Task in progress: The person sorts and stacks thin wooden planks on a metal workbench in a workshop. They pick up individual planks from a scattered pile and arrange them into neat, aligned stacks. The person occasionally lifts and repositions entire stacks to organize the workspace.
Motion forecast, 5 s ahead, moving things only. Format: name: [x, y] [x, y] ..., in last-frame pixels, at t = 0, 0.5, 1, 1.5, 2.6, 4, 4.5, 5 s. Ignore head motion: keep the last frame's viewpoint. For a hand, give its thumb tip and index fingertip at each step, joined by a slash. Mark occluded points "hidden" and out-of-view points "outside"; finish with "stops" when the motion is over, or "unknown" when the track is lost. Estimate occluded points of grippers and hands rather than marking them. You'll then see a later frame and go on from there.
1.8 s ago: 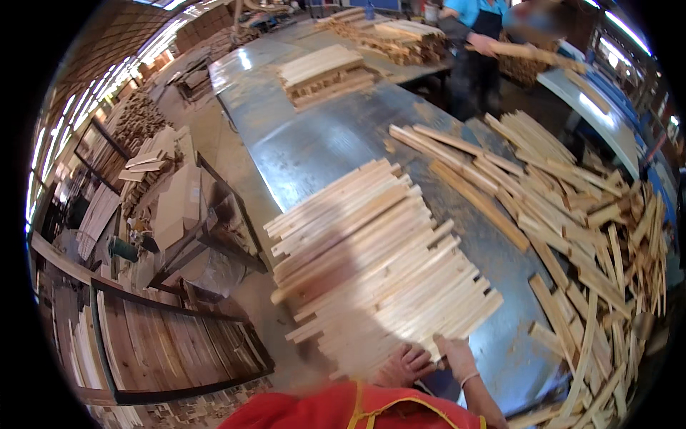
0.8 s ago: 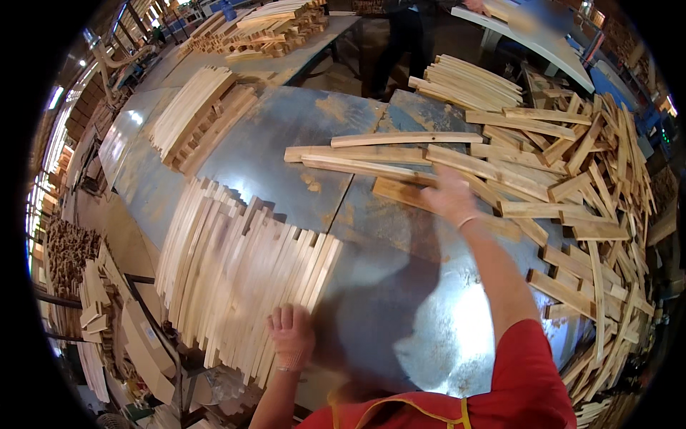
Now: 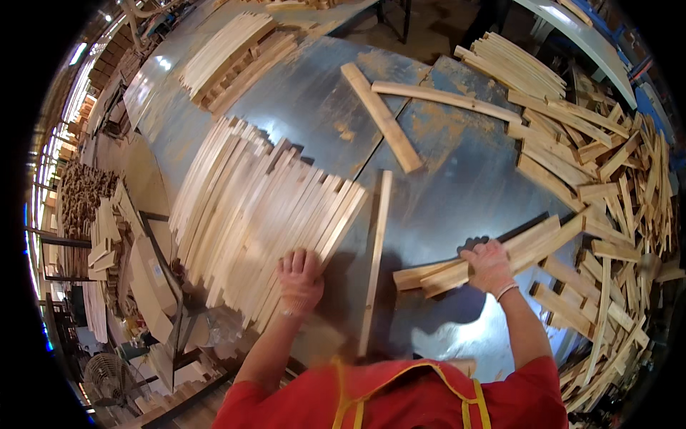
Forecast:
long pale knotted plank: [446, 98] [446, 98] [446, 98] [446, 98] [446, 98] [415, 225] [338, 240] hidden
orange-brown wooden plank: [461, 264] [458, 267] [458, 267] [458, 267] [471, 194] [413, 241] [345, 245] hidden
light wooden plank: [493, 257] [376, 274] [368, 249] [372, 250] [344, 244] hidden hidden hidden
light wooden plank: [541, 247] [536, 272] [553, 258] [468, 297] [363, 248] hidden hidden hidden
left hand: [317, 275]/[313, 254] [344, 329]/[346, 300] [358, 308]/[349, 275] [348, 305]/[353, 278] [340, 270]/[337, 244] [338, 262]/[334, 236] [339, 271]/[333, 246] [448, 330]/[470, 306]
right hand: [470, 271]/[466, 253] [366, 321]/[359, 301] [509, 257]/[531, 254] [421, 311]/[431, 296] [474, 211]/[481, 189] [392, 269]/[415, 238] [463, 323]/[470, 302] [569, 365]/[581, 355]

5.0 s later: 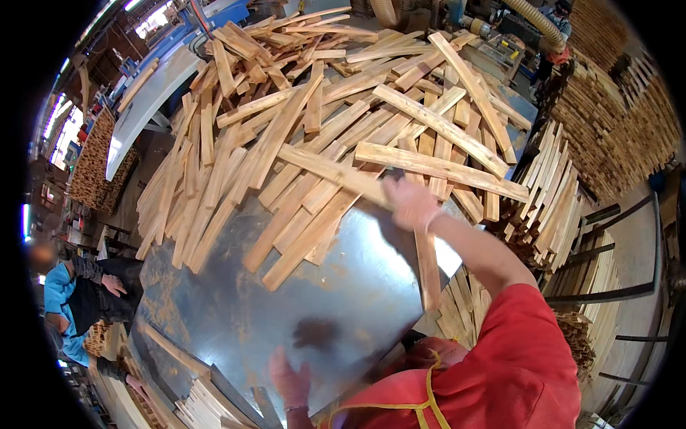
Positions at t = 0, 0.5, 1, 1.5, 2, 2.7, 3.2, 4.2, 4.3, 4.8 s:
wide tan wooden plank: [174, 350] [174, 350] [174, 350] [174, 350] [174, 350] [174, 350] [174, 350] [155, 344] [150, 341] [241, 403]
pale knotted plank: [341, 177] [307, 220] [264, 338] [271, 409] [240, 412] [251, 413] [251, 413] hidden hidden hidden
light wooden plank: [442, 169] [410, 168] [330, 277] [283, 405] [245, 405] [254, 407] [254, 407] hidden hidden hidden
cream wooden plank: [442, 129] [403, 132] [332, 259] [285, 400] [255, 402] [268, 408] [268, 408] hidden hidden hidden
brown wooden plank: hidden hidden [266, 238] [266, 238] [274, 255] [287, 295] [317, 323] [311, 358] [306, 360] hidden
tan wooden plank: hidden hidden hidden hidden [235, 274] [240, 361] [252, 414] [232, 405] [234, 405] hidden
left hand: [302, 369]/[277, 351] [349, 296]/[322, 272] [301, 413]/[296, 380] outside outside outside outside/[303, 428] [274, 423]/[262, 417] [276, 423]/[263, 417] [284, 416]/[259, 408]
right hand: [394, 216]/[391, 191] [450, 168]/[463, 144] [359, 314]/[359, 273] [308, 426]/[308, 401] [241, 349]/[230, 334] [265, 357]/[266, 341] [283, 394]/[287, 387] [186, 348]/[175, 337] [184, 342]/[173, 327] outside/[300, 419]

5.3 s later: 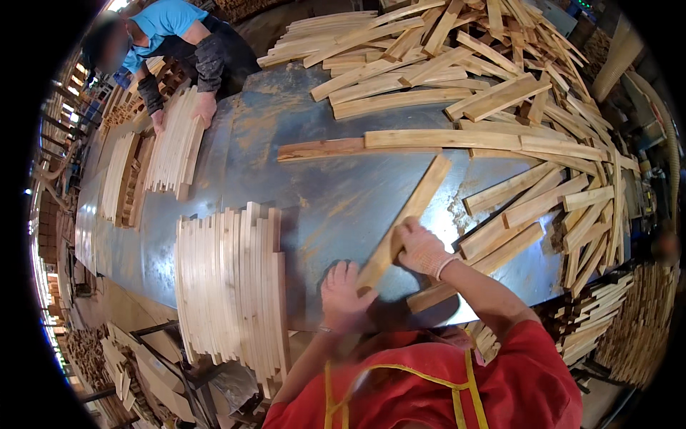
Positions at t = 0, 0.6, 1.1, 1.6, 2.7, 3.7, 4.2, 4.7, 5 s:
golden wooden plank: [405, 223] [365, 248] [286, 276] [282, 287] hidden hidden hidden hidden hidden
long pale wooden plank: [450, 138] [389, 153] [294, 264] [291, 284] hidden hidden hidden hidden hidden
reddish-brown wooden plank: [343, 147] [343, 147] [343, 147] [352, 172] [384, 244] [300, 298] hidden hidden hidden
tan wooden plank: hidden [441, 241] [441, 241] [441, 241] [418, 167] [305, 296] [317, 294] hidden hidden
tan knotted plank: hidden hidden hidden hidden [549, 170] [549, 170] [492, 194] [385, 260] [318, 301]
light brown wooden plank: hidden hidden hidden hidden hidden [502, 223] [533, 204] [434, 269] [366, 282]
left hand: [369, 292]/[351, 263] [346, 315]/[335, 292] [310, 329]/[297, 314] [340, 337]/[323, 316] [373, 321]/[365, 305] [274, 156]/[273, 151] [460, 258]/[446, 229] [370, 331]/[370, 310] [318, 351]/[321, 332]
right hand: [402, 241]/[407, 225] [416, 185]/[415, 163] [309, 331]/[318, 323] [395, 197]/[401, 177] [432, 193]/[430, 177] [320, 428]/[294, 424] [550, 200]/[560, 206] [428, 271]/[432, 265] [353, 294]/[358, 284]

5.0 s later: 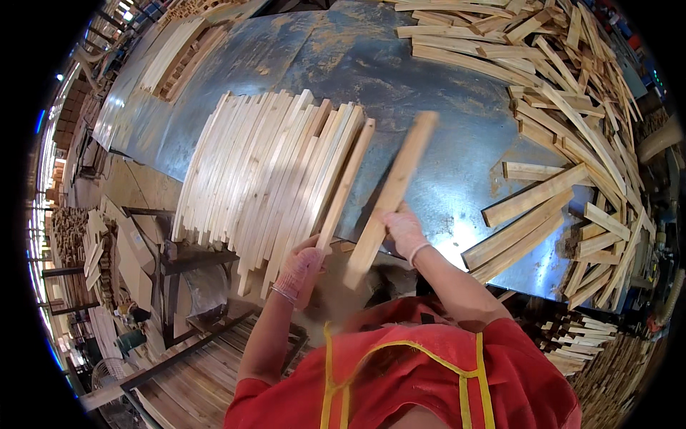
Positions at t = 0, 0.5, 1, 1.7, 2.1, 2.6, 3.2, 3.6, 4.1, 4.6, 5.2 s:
light brown wooden plank: [391, 198] [344, 194] hidden hidden hidden hidden hidden hidden hidden hidden hidden
tan wooden plank: [517, 228] [517, 228] [515, 220] [350, 185] [349, 186] hidden hidden hidden hidden hidden hidden
golden wooden plank: [517, 249] [517, 249] [506, 238] [374, 192] [360, 186] hidden hidden hidden hidden hidden hidden
orange-tan wooden plank: [534, 194] [534, 194] [534, 194] [534, 194] [534, 194] [534, 194] [534, 194] [534, 194] [460, 185] [378, 182] [352, 197]
pale wooden plank: hidden hidden [567, 202] [567, 202] [554, 194] [342, 166] [353, 185] hidden hidden hidden hidden
pale wooden plank: hidden hidden hidden hidden [601, 192] [541, 182] [375, 183] [368, 174] [359, 190] hidden hidden
long cream wooden plank: hidden hidden hidden hidden hidden [560, 168] [560, 168] [460, 143] [521, 152] [390, 185] [362, 201]
light wooden plank: hidden hidden hidden hidden hidden hidden [594, 177] [594, 177] [594, 177] [594, 177] [519, 183]
left hand: [317, 254]/[327, 239] [396, 248]/[394, 216] [490, 219]/[484, 189] [345, 265]/[331, 243] [346, 257]/[340, 234] [324, 238]/[311, 215] [351, 238]/[342, 216] [365, 230]/[360, 201] [405, 234]/[404, 209] [378, 278]/[367, 252] [431, 263]/[426, 231]
right hand: [376, 204]/[382, 200] [466, 189]/[470, 180] [510, 231]/[530, 230] [378, 182]/[382, 172] [512, 193]/[523, 192] [528, 181]/[525, 181] [335, 266]/[337, 255] [478, 168]/[482, 148] [504, 200]/[497, 187] [369, 260]/[378, 235] [466, 224]/[482, 200]

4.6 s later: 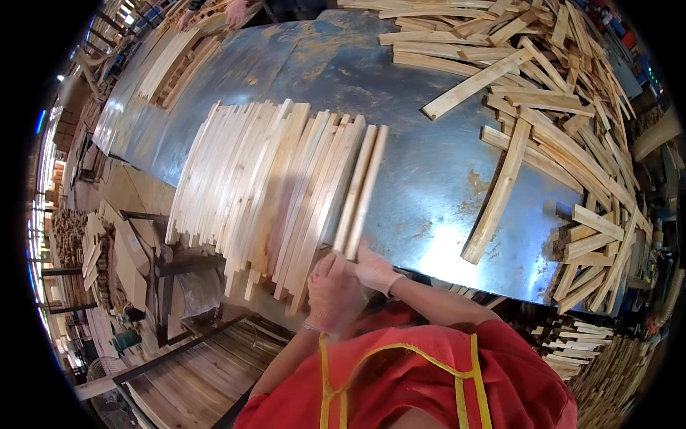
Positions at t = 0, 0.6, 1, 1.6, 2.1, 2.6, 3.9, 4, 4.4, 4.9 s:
orange-tan wooden plank: [356, 188] [331, 203] [331, 203] hidden hidden hidden hidden hidden hidden hidden
long cream wooden plank: [368, 191] [341, 207] [341, 207] hidden hidden hidden hidden hidden hidden hidden
light wooden plank: [498, 191] [473, 188] [415, 174] [390, 203] [341, 217] hidden hidden hidden hidden hidden
tan wooden plank: [566, 152] [566, 152] [476, 94] [400, 204] [352, 222] hidden hidden hidden hidden hidden
golden wooden plank: hidden [540, 161] [540, 161] [540, 161] [523, 187] [496, 210] [349, 215] [349, 215] hidden hidden
brown wooden plank: hidden hidden hidden hidden [574, 200] [542, 214] [358, 218] [358, 218] hidden hidden
light wooden plank: hidden hidden hidden hidden hidden hidden [521, 151] [521, 151] [508, 209] [454, 223]
yellowish wooden plank: hidden hidden hidden hidden hidden hidden [561, 175] [561, 175] [561, 175] [510, 179]
left hand: [356, 281]/[345, 255] [409, 267]/[403, 235] [409, 252]/[399, 224] [392, 285]/[380, 258] [384, 292]/[381, 264] [458, 250]/[465, 221] [388, 295]/[383, 265] [394, 294]/[392, 265] [453, 262]/[454, 230] [413, 283]/[404, 254]
right hand: [348, 263]/[358, 240] [445, 228]/[463, 203] [500, 140]/[511, 125] [386, 238]/[390, 230] [462, 199]/[459, 180] [525, 217]/[540, 208] [419, 211]/[420, 195] [484, 179]/[487, 164] [508, 186]/[505, 167] [518, 193]/[517, 169]

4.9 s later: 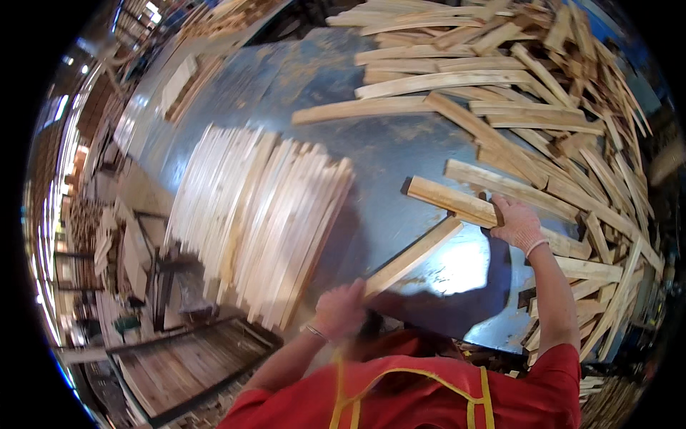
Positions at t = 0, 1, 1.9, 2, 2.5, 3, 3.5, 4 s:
light wooden plank: [413, 257] [319, 244] hidden hidden hidden hidden hidden hidden
yellowish wooden plank: [482, 212] [328, 251] hidden hidden hidden hidden hidden hidden
tan wooden plank: [509, 188] [496, 231] [337, 223] [337, 221] hidden hidden hidden hidden
wide golden wooden plank: hidden [514, 191] [437, 211] [414, 233] [330, 243] [328, 251] [328, 251] hidden
light knotted plank: hidden hidden [534, 209] [534, 209] [534, 209] [460, 233] [398, 252] [335, 250]
pale knotted plank: hidden hidden [499, 285] [499, 285] [499, 285] [495, 287] [422, 260] [347, 239]
tan wooden plank: hidden hidden hidden hidden [588, 204] [588, 204] [588, 204] [550, 202]
left hand: [362, 312]/[358, 282] [292, 280]/[277, 252] [328, 287]/[323, 260] [323, 286]/[321, 260] [314, 286]/[310, 266] [402, 292]/[401, 257] [366, 308]/[369, 289] [329, 298]/[329, 270]
right hand: [493, 228]/[497, 200] [478, 234]/[484, 212] [429, 252]/[443, 240] [403, 274]/[417, 262] [387, 253]/[395, 244] [473, 280]/[503, 268] [409, 269]/[436, 247] [485, 250]/[502, 241]

